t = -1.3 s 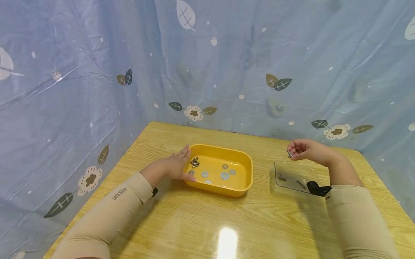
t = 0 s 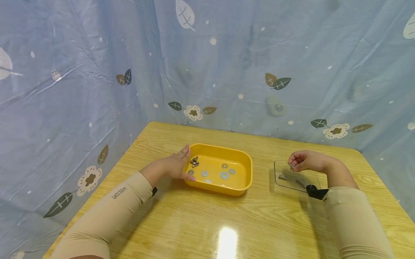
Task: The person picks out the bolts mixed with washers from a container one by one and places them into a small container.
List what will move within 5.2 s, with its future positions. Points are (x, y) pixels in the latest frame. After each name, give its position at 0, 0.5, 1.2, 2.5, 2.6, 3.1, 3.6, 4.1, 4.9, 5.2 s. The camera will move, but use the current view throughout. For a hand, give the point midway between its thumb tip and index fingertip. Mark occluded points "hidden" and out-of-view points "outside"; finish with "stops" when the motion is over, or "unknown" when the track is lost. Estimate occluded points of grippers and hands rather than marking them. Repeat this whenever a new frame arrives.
small silver bolt: (291, 167) (292, 192) stops
right hand: (294, 168) (294, 168) (292, 164) (231, 140) (226, 141) (209, 148) (201, 159) (196, 167) (201, 168) (201, 164)

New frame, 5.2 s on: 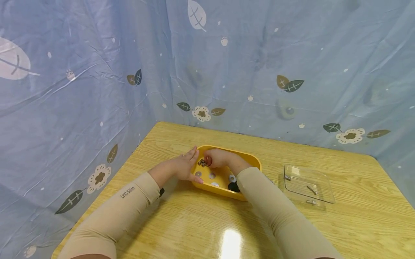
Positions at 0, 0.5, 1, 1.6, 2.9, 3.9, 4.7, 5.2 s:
small silver bolt: hidden (207, 168) (211, 165) (210, 163) (210, 159) (247, 139) (286, 147) (296, 157)
right hand: (209, 166) (210, 168) (214, 169) (211, 168) (211, 161) (249, 141) (289, 149) (299, 159)

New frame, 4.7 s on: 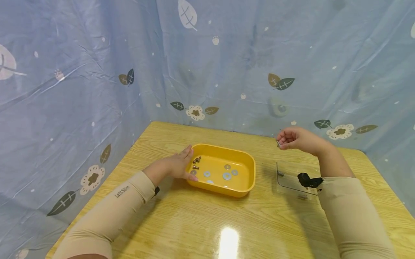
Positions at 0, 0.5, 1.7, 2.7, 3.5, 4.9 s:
small silver bolt: (278, 144) (287, 154) (288, 164) (285, 187) stops
right hand: (280, 146) (290, 156) (291, 167) (291, 160) (262, 143) (201, 161)

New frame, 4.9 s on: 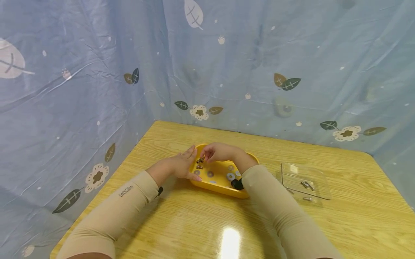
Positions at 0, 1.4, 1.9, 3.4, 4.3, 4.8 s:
small silver bolt: (199, 167) (200, 168) (201, 166) (228, 147) (261, 149) (288, 150)
right hand: (205, 161) (201, 169) (203, 170) (228, 150) (264, 150) (290, 153)

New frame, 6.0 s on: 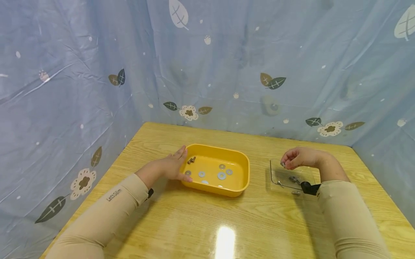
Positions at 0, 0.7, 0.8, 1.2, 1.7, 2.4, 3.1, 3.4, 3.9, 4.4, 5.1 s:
small silver bolt: (283, 164) (282, 166) (281, 176) stops
right hand: (286, 167) (286, 167) (286, 167) (285, 165) (271, 145) (221, 142) (199, 158) (197, 162) (196, 162) stops

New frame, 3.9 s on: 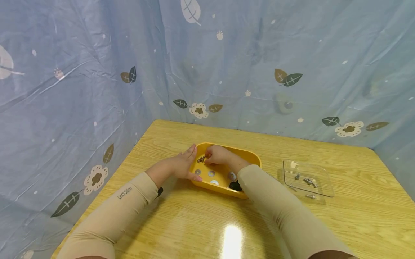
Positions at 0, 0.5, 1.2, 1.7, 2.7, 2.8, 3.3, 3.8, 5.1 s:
small silver bolt: (203, 158) (203, 158) (204, 160) (205, 163) (238, 149) (242, 147) (273, 150) (295, 158) (298, 178)
right hand: (206, 161) (203, 161) (204, 164) (207, 164) (240, 151) (244, 149) (275, 152) (297, 162) (305, 170)

